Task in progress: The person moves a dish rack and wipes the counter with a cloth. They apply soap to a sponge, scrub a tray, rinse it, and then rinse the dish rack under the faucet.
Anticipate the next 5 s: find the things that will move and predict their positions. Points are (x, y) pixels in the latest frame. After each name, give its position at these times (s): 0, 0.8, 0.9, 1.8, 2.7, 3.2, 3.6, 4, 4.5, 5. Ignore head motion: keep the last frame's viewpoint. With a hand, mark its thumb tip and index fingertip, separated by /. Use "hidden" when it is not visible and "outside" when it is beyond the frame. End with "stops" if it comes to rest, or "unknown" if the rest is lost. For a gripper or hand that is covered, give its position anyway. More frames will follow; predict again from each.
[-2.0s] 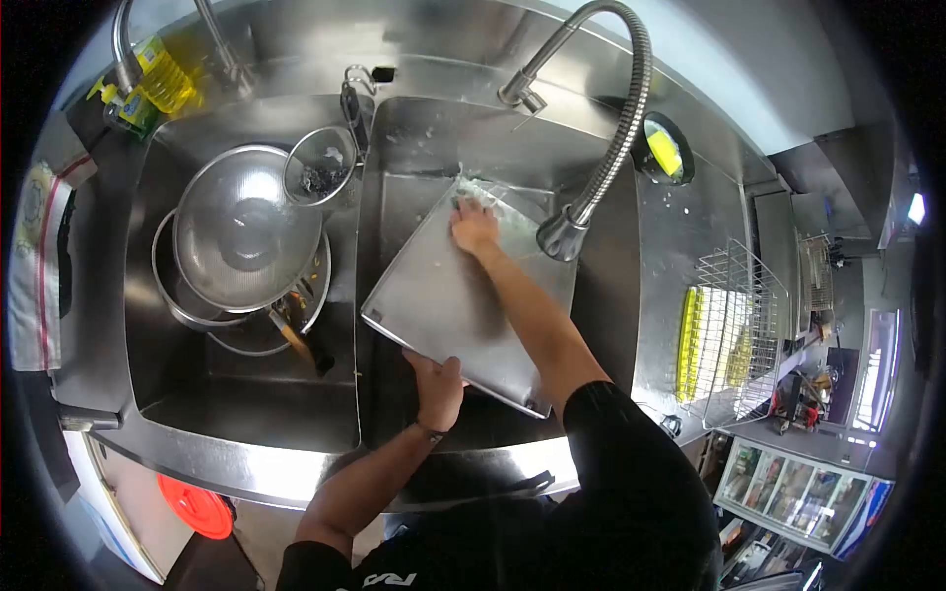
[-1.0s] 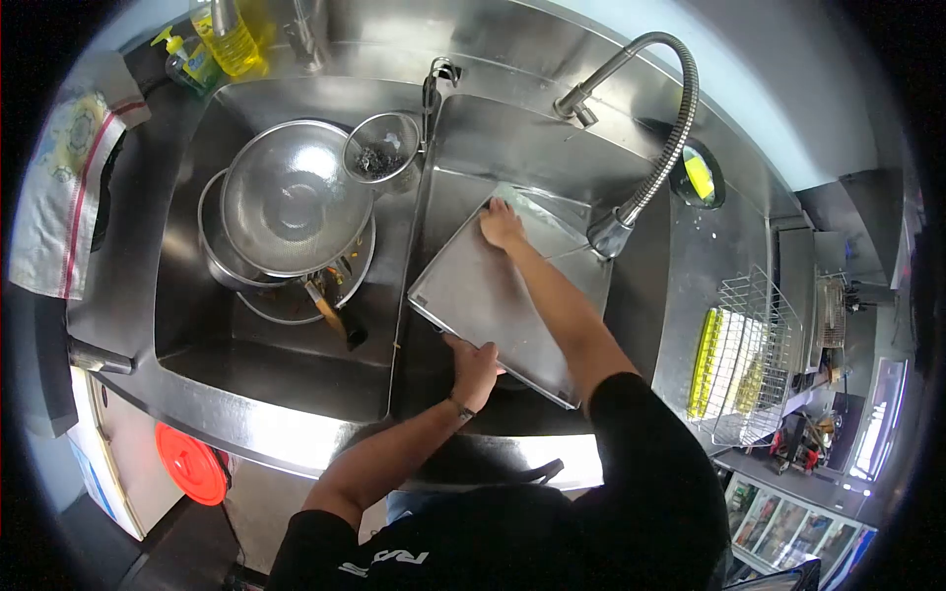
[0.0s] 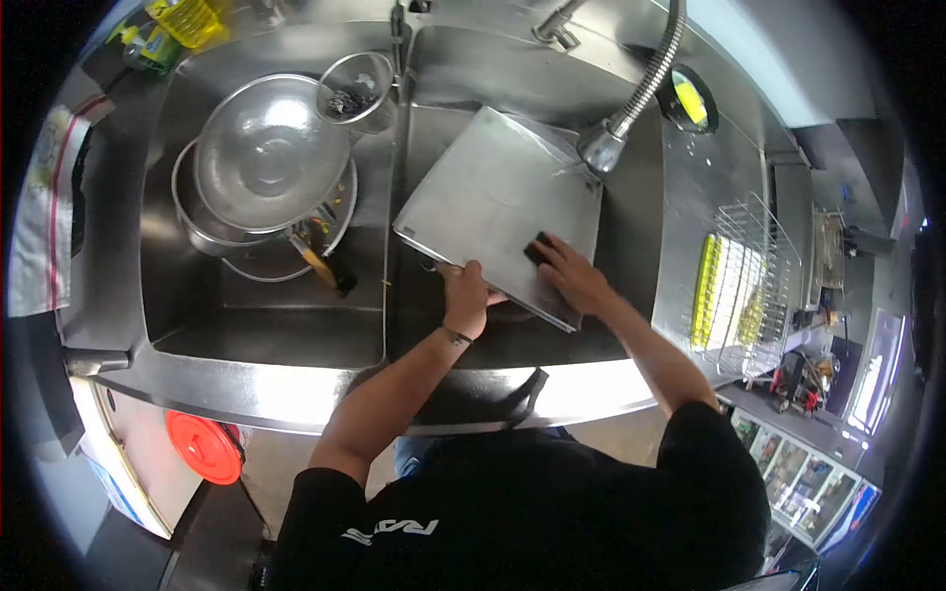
rectangular metal tray: (503, 214) (660, 253) (694, 239) (556, 214) (614, 269) (593, 251) (612, 270) (623, 271) (712, 307) (731, 343)
dark green scouring pad: (540, 250) (749, 248) (791, 258) hidden hidden (676, 125) (678, 88) (686, 89) (781, 248) (678, 245)
left hand: (477, 258)/(463, 250) (604, 270)/(605, 245) (645, 271)/(644, 246) (597, 387)/(593, 336) (525, 351)/(480, 297) (492, 333)/(430, 277) (527, 382)/(474, 363) (541, 370)/(510, 334) (712, 296)/(721, 258) (720, 361)/(734, 340)
right hand: (539, 275)/(533, 247) (742, 257)/(750, 241) (776, 254)/(785, 239) (631, 162)/(598, 150) (696, 152)/(684, 125) (716, 114)/(693, 103) (685, 86)/(691, 88) (702, 78)/(702, 78) (776, 321)/(767, 195) (651, 216)/(644, 172)

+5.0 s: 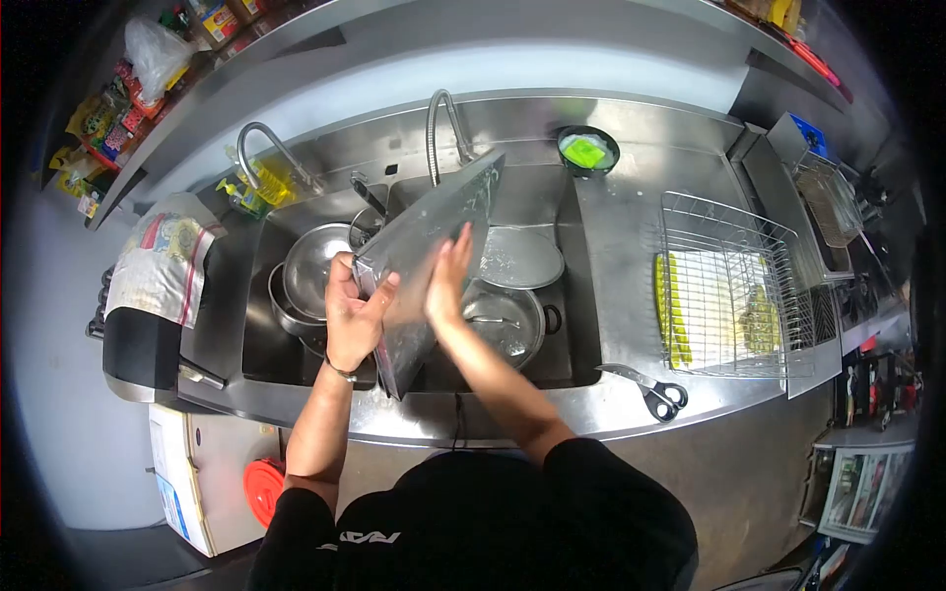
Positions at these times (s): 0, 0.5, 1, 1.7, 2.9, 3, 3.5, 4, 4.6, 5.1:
rectangular metal tray: (423, 266) (439, 310) (432, 321) (437, 313) (447, 317) (449, 318) (443, 317) stops
dark green scouring pad: (467, 247) (508, 273) (536, 291) (388, 303) (470, 278) (453, 281) (508, 265) (495, 254) (496, 252) (506, 256)
left hand: (393, 269)/(372, 252) (354, 410)/(366, 415) (351, 343)/(347, 332) (359, 342)/(354, 329) (368, 353)/(360, 334) stops
right hand: (449, 240)/(469, 221) (571, 239)/(538, 230) (520, 287)/(534, 289) (381, 322)/(373, 299) (452, 282)/(473, 265) (453, 283)/(472, 264) (492, 263)/(521, 255) (478, 255)/(500, 247) (473, 250)/(496, 243) (491, 254)/(507, 248)

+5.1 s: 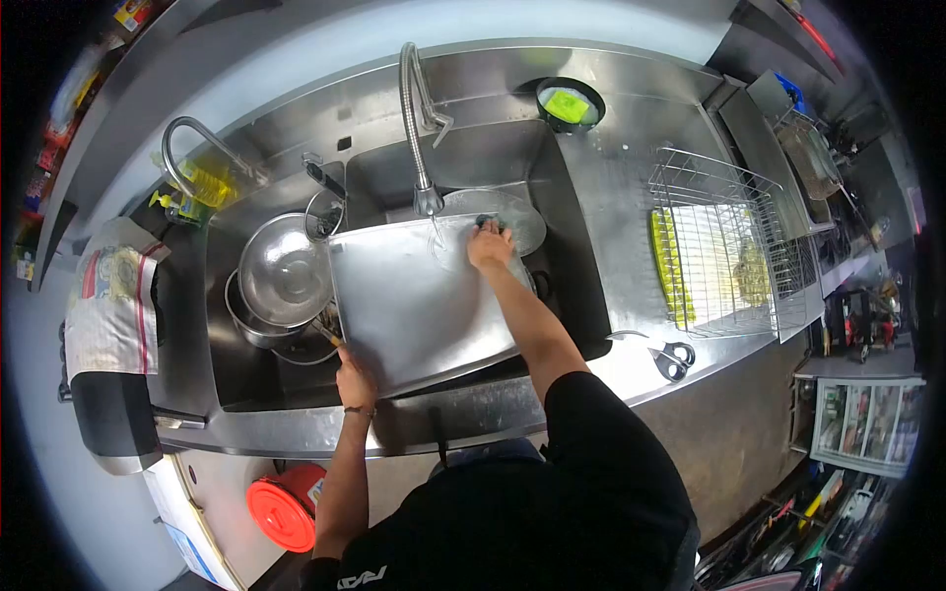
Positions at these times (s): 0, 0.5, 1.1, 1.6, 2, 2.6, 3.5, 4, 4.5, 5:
rectangular metal tray: (429, 300) (433, 301) (435, 298) (433, 301) (435, 301) (438, 299) (426, 296) (430, 257) (544, 223) (594, 240)
dark green scouring pad: (486, 225) (401, 239) (377, 322) (432, 358) (424, 376) (521, 349) (311, 224) stops
left hand: (353, 353)/(345, 345) (356, 355)/(345, 339) (361, 353)/(342, 336) (359, 359)/(345, 339) (360, 359)/(346, 338) (358, 354)/(347, 340) (360, 355)/(342, 335) (344, 327)/(329, 312) (453, 283)/(460, 290) (479, 238)/(502, 246)
right hand: (472, 224)/(487, 215) (399, 246)/(407, 232) (383, 333)/(377, 316) (432, 371)/(425, 372) (416, 385)/(410, 380) (516, 349)/(508, 349) (445, 219)/(443, 223) (530, 232)/(533, 241) (646, 193)/(654, 189) (701, 277)/(704, 269)

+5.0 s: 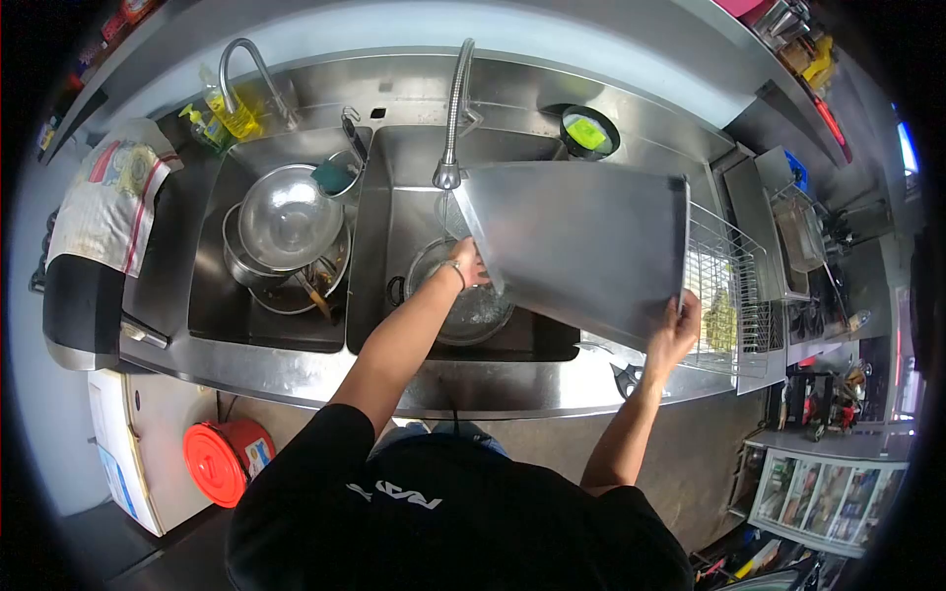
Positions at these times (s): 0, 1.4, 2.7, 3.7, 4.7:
rectangular metal tray: (584, 248) (427, 247) (487, 258) (440, 263) (294, 247)
left hand: (480, 227)/(497, 241) (339, 263)/(334, 222) (366, 242)/(404, 240) (350, 278)/(356, 270) (248, 378)/(228, 363)
right hand: (674, 295)/(677, 288) (517, 259)/(505, 266) (629, 267)/(615, 269) (437, 243)/(454, 211) (479, 324)/(485, 320)

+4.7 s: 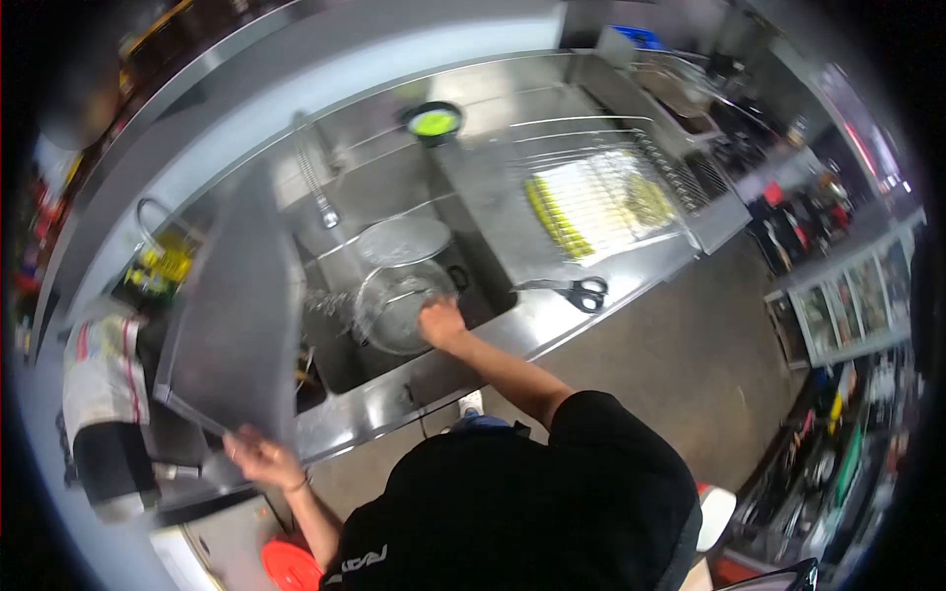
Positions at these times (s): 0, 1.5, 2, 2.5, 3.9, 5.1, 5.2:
rectangular metal tray: (236, 318) (453, 156) (430, 170) (326, 239) (373, 372) (221, 358) (250, 319)
wire dish rack: (609, 192) (620, 193) (614, 178) (595, 169) (406, 264) (365, 300) (378, 289)
left hand: (245, 431)/(225, 424) (440, 246)/(418, 244) (407, 291)/(393, 289) (328, 378)/(315, 378) (340, 445)/(340, 433) (227, 497)/(233, 473) (234, 457)/(241, 434)
right hand: (424, 320)/(428, 315) (666, 244)/(668, 237) (669, 247)/(664, 232) (657, 257)/(651, 233) (520, 308)/(509, 274) (435, 273)/(426, 263) (437, 272)/(429, 270)

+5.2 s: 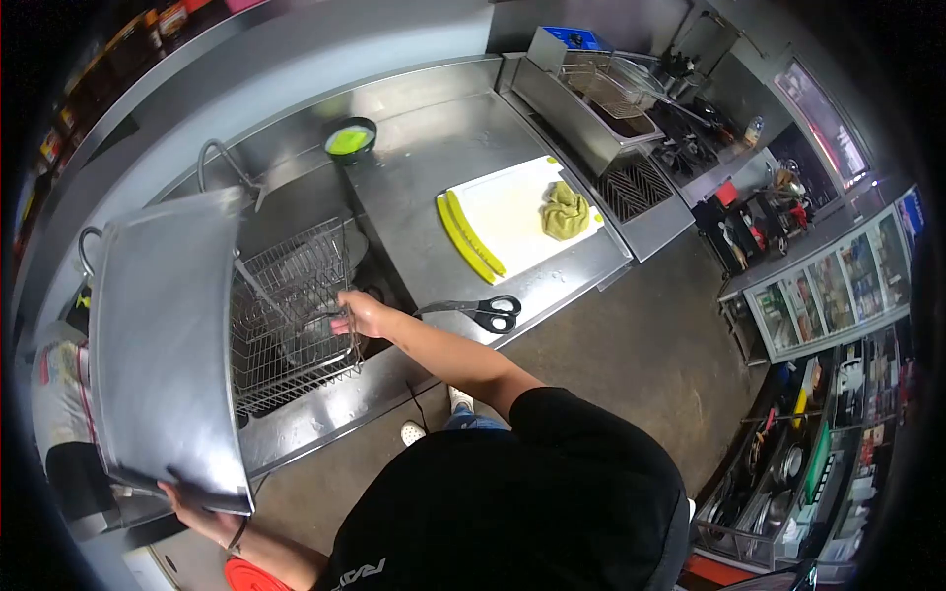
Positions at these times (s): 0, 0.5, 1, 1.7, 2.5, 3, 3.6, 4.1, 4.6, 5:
rectangular metal tray: (166, 352) (321, 166) (176, 335) (168, 414) (187, 375) (213, 386) (221, 381) (224, 372) (274, 256) (454, 123)
wire dish rack: (293, 313) (294, 288) stops
yellow-green cloth: (563, 211) (563, 205) (549, 136) (359, 231) (415, 136) (377, 177) (411, 176) (378, 340) (515, 265) (568, 288)
left hand: (159, 478)/(166, 457) (231, 250)/(248, 240) (168, 463)/(179, 452) (190, 529)/(193, 512) (189, 459)/(196, 455) (211, 468)/(220, 460) (216, 473)/(223, 457) (206, 471)/(219, 452) (209, 366)/(217, 357) (373, 139)/(380, 141)
right hand: (335, 299)/(329, 297) (548, 216)/(559, 194) (555, 131)/(561, 118) (378, 214)/(368, 209) (434, 132)/(426, 125) (396, 178)/(380, 168) (417, 177)/(415, 165) (389, 325)/(378, 317) (534, 259)/(526, 241) (587, 278)/(581, 262)

